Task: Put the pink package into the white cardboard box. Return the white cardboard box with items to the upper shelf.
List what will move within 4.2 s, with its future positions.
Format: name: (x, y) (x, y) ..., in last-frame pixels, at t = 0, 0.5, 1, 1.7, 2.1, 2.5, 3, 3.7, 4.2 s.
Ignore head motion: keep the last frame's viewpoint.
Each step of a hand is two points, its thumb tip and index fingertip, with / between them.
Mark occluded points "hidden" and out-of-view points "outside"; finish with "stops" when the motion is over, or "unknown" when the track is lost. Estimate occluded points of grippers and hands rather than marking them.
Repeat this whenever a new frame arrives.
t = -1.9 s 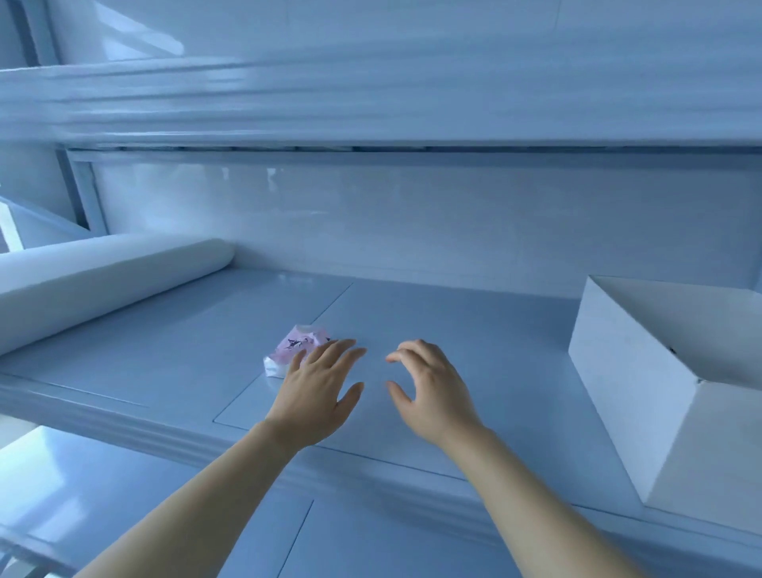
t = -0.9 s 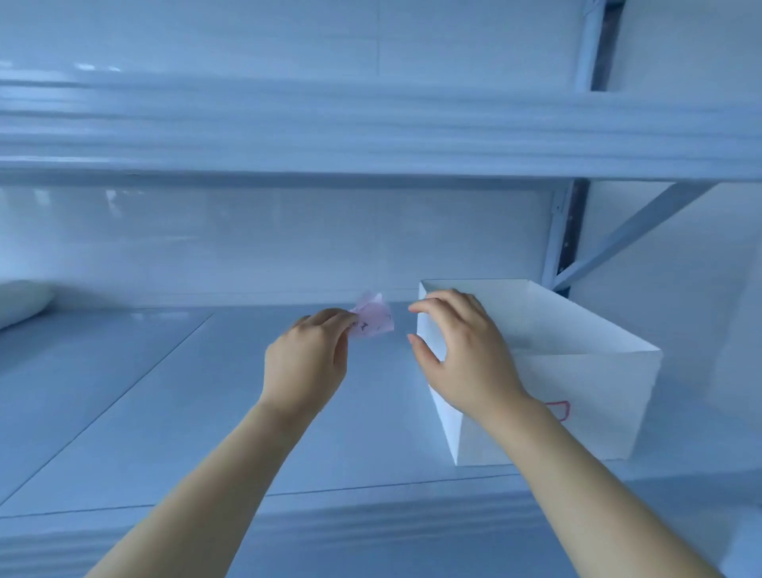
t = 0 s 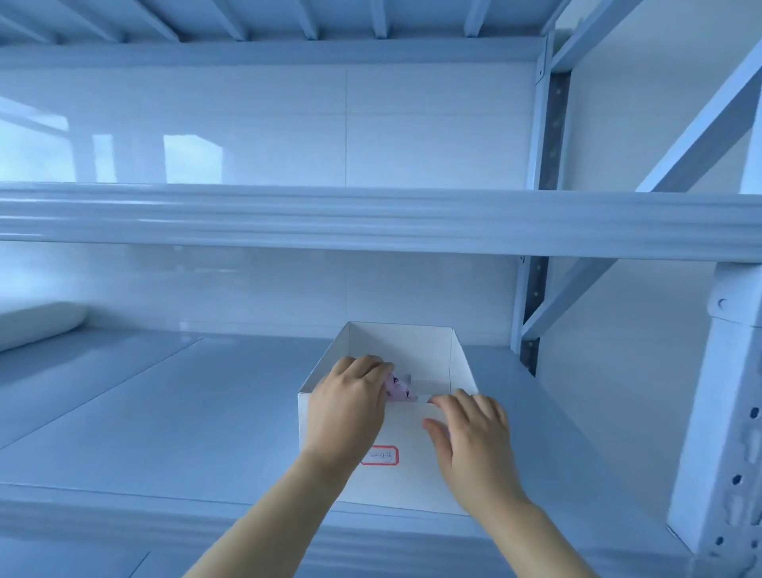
white cardboard box with red label: (393, 411) (393, 411) (393, 421) (398, 426) (398, 430) (363, 459) (177, 550) hidden hidden
left hand: (371, 394)/(387, 382) (405, 401)/(404, 374) (383, 441)/(366, 415) (389, 465)/(375, 423) (412, 491)/(367, 437) (359, 554)/(307, 480) outside unknown
right hand: (431, 423)/(436, 413) (423, 423)/(432, 413) (395, 444)/(421, 419) (413, 469)/(427, 422) (407, 478)/(430, 433) (360, 532)/(393, 486) outside unknown

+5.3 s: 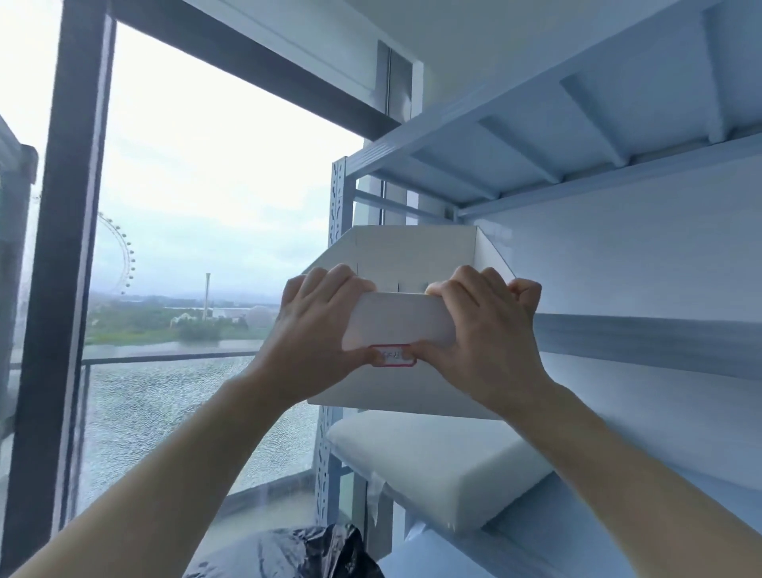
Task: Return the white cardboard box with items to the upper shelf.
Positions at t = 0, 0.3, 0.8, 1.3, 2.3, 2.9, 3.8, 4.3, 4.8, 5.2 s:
white cardboard box with red label: (407, 319) (429, 292) (458, 275) (477, 270) (467, 270) (434, 274) (417, 278) (415, 279) stops
left hand: (387, 357)/(369, 290) (416, 322)/(400, 269) (445, 285)/(436, 228) (476, 297)/(467, 253) (466, 312)/(460, 273) (433, 309)/(435, 282) (423, 314)/(423, 287) (421, 310)/(422, 286) (429, 280)/(430, 255) (417, 291)/(414, 264)
right hand: (403, 344)/(432, 298) (429, 314)/(450, 273) (458, 275)/(469, 228) (485, 303)/(487, 264) (478, 306)/(477, 266) (467, 294)/(469, 264) (433, 299)/(449, 269) (429, 296)/(444, 272) (437, 289)/(443, 262) (432, 291)/(431, 266)

